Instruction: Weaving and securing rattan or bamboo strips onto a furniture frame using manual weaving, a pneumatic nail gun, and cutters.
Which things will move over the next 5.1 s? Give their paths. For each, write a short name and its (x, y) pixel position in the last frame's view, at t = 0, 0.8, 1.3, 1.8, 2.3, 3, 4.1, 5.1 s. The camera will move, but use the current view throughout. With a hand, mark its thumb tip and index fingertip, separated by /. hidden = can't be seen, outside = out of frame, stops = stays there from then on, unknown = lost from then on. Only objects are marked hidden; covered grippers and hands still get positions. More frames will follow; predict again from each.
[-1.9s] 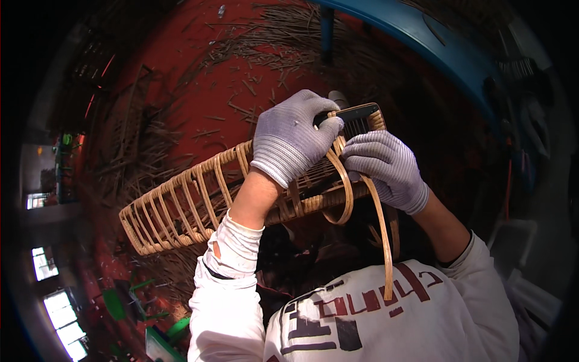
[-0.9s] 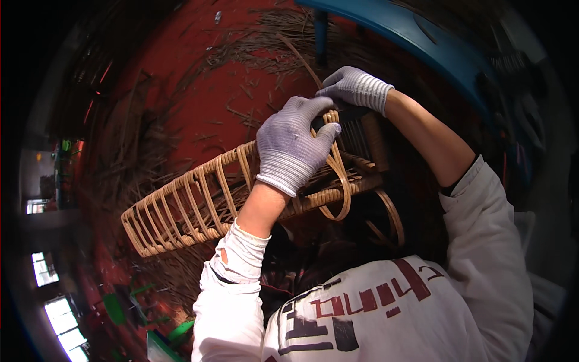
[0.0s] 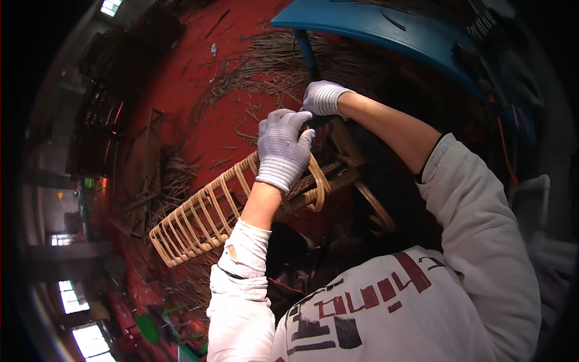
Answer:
woven rattan frame: (249, 192) (247, 196) (250, 196) (252, 199) (252, 200) (253, 195) (257, 197) (268, 198)
rattan strip: hidden (321, 98) (320, 142) (315, 108) (295, 87) (323, 122) (322, 122) (307, 95)
left hand: (308, 131)/(308, 115) (315, 128)/(317, 112) (321, 131)/(316, 116) (325, 129)/(312, 118) (311, 129)/(309, 116) (320, 129)/(317, 113) (327, 126)/(320, 116) (306, 124)/(309, 114)
right hand: (303, 110)/(311, 108) (322, 139)/(326, 125) (330, 148)/(327, 146) (314, 116)/(312, 109) (305, 109)/(309, 103) (330, 145)/(331, 129) (328, 123)/(328, 116) (313, 107)/(316, 102)

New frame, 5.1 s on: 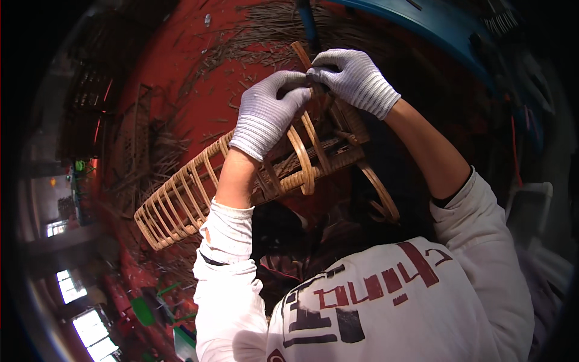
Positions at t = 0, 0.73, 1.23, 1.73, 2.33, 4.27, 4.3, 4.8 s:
woven rattan frame: (255, 174) (257, 153) (266, 151) (233, 170) (230, 172) (264, 158) (266, 155) (281, 147)
rattan strip: (303, 60) (286, 67) (292, 68) (301, 63) (310, 57) (287, 72) (288, 71) (286, 100)
pneumatic nail gun: (490, 63) (490, 63) (491, 56) (505, 58) (418, 97) (472, 43) (474, 44) (462, 31)
left hand: (301, 91)/(304, 81) (299, 95)/(296, 90) (306, 90)/(293, 98) (313, 81)/(305, 86) (317, 70)/(310, 74) (292, 80)/(281, 93) (293, 81)/(283, 93) (284, 86)/(278, 100)
right hand: (310, 73)/(313, 69) (384, 59)/(382, 56) (481, 62)/(491, 58) (505, 61)/(506, 58) (418, 135)/(421, 132) (463, 55)/(472, 52) (468, 57)/(478, 56) (507, 97)/(522, 100)

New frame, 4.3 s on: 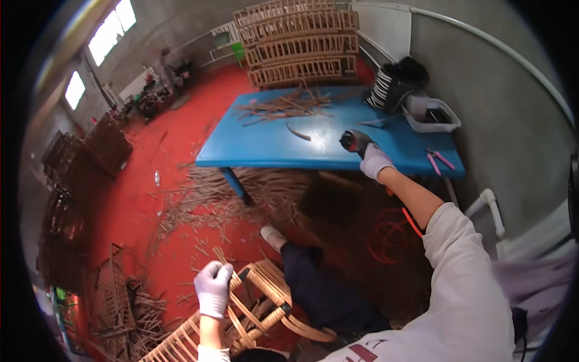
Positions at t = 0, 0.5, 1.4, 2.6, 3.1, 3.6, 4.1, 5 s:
woven rattan frame: (228, 324) (238, 315) (209, 336) (214, 336) (214, 336) (214, 336) (211, 344) (210, 340)
rattan strip: (222, 258) (228, 282) (229, 261) (228, 257) hidden hidden hidden hidden
rattan strip: (308, 330) (308, 330) (308, 330) (308, 330) (308, 330) (314, 329) (235, 244) (207, 235)
pneumatic nail gun: (360, 143) (348, 136) stops
pink-handled cutters: (437, 160) (440, 157) (251, 281) (348, 180) (382, 168) (408, 159) stops
left hand: (228, 266)/(224, 276) (223, 271)/(222, 283) (229, 260)/(224, 256) (204, 250)/(206, 243) (210, 252)/(216, 247) (208, 253)/(215, 247) (233, 283)/(228, 268) (237, 281)/(228, 270)
right hand: (361, 158)/(370, 148) (412, 158)/(427, 146) (294, 263)/(265, 248) (355, 169)/(354, 153) (385, 125)/(386, 115) (300, 311)/(288, 317) (241, 285)/(232, 281) (222, 258)/(226, 251)

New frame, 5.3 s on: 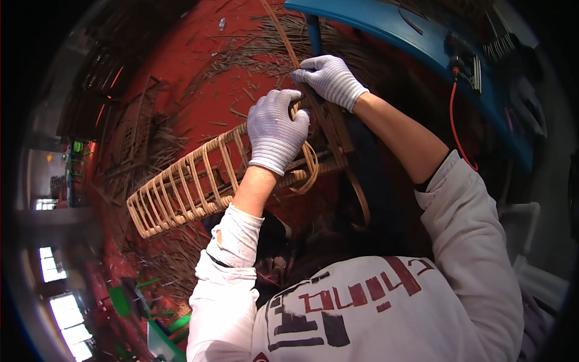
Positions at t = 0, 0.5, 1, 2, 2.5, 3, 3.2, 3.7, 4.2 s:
woven rattan frame: (237, 172) (234, 169) (242, 164) (248, 160) (244, 168) (245, 166) (247, 164) (240, 170) (241, 163)
rattan strip: (289, 50) (291, 52) (304, 76) (321, 86) (317, 101) (322, 127) (328, 128) (336, 86) (315, 83)
left hand: (301, 111)/(297, 97) (317, 114)/(305, 96) (318, 109)/(308, 95) (323, 114)/(327, 95) (325, 113)/(332, 91) (323, 115)/(327, 93) (323, 117)/(320, 99) (319, 126)/(311, 110) (324, 116)/(317, 97)
right hand: (290, 73)/(297, 72) (292, 83)/(297, 89) (312, 67)/(314, 72) (323, 121)/(326, 103) (327, 116)/(326, 102) (339, 120)/(326, 116) (342, 124)/(330, 120) (321, 94)/(320, 88) (306, 96)/(313, 102)

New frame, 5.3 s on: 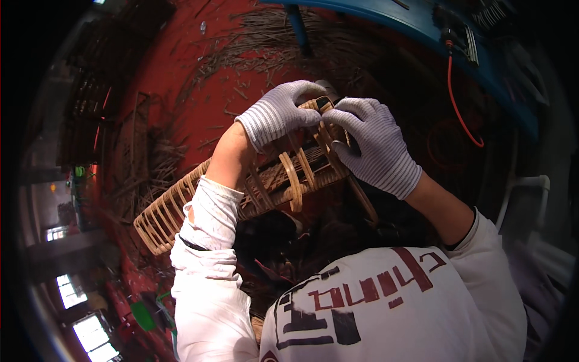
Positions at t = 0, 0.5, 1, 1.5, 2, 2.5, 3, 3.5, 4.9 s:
rattan strip: (324, 131) (319, 125) (323, 128) (324, 128) (320, 124) (321, 123) (325, 129) (329, 126) (335, 70)
left hand: (319, 117)/(324, 91) (320, 117)/(324, 88) (321, 116)/(325, 88) (320, 119)/(326, 90) (319, 117)/(329, 93) (320, 116)/(332, 91) (321, 118)/(331, 93) (320, 115)/(332, 92) (319, 102)/(317, 94)
right hand: (339, 140)/(331, 118) (328, 138)/(328, 125) (337, 144)/(322, 113) (331, 143)/(332, 124) (321, 138)/(331, 127) (323, 139)/(331, 126) (340, 139)/(327, 118) (336, 130)/(327, 110) (321, 81)/(318, 78)

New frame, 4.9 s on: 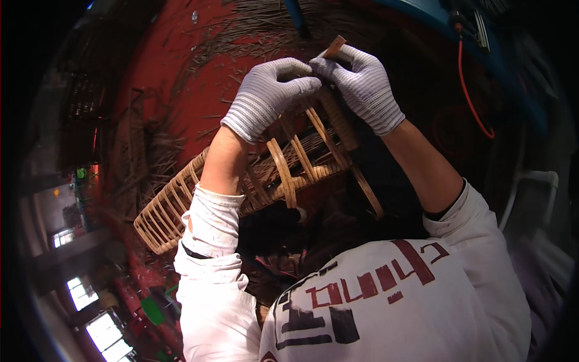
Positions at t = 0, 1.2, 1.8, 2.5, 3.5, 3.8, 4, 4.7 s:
woven rattan frame: (252, 176) (256, 174) (253, 173) (256, 160) (243, 161) (238, 173) (243, 170) (249, 170)
rattan strip: (331, 50) (321, 51) (310, 46) (318, 51) (323, 56) (327, 51) (332, 46) (341, 42)
pneumatic nail gun: (465, 20) (465, 20) (465, 20) (465, 20) (458, 6) (502, 13) (509, 50) (430, 52)
left hand: (315, 86)/(313, 78) (325, 63)/(320, 62) (319, 57)/(317, 55) (321, 62)/(317, 62) (321, 68)/(316, 68) (327, 62)/(325, 63) (333, 58)/(329, 58) (345, 54)/(339, 50)
right hand: (316, 63)/(313, 60) (346, 74)/(340, 69) (328, 112)/(319, 92) (356, 115)/(356, 87) (453, 11)/(462, 5) (513, 31)/(503, 23) (507, 79)/(505, 74) (462, 103)/(439, 37)

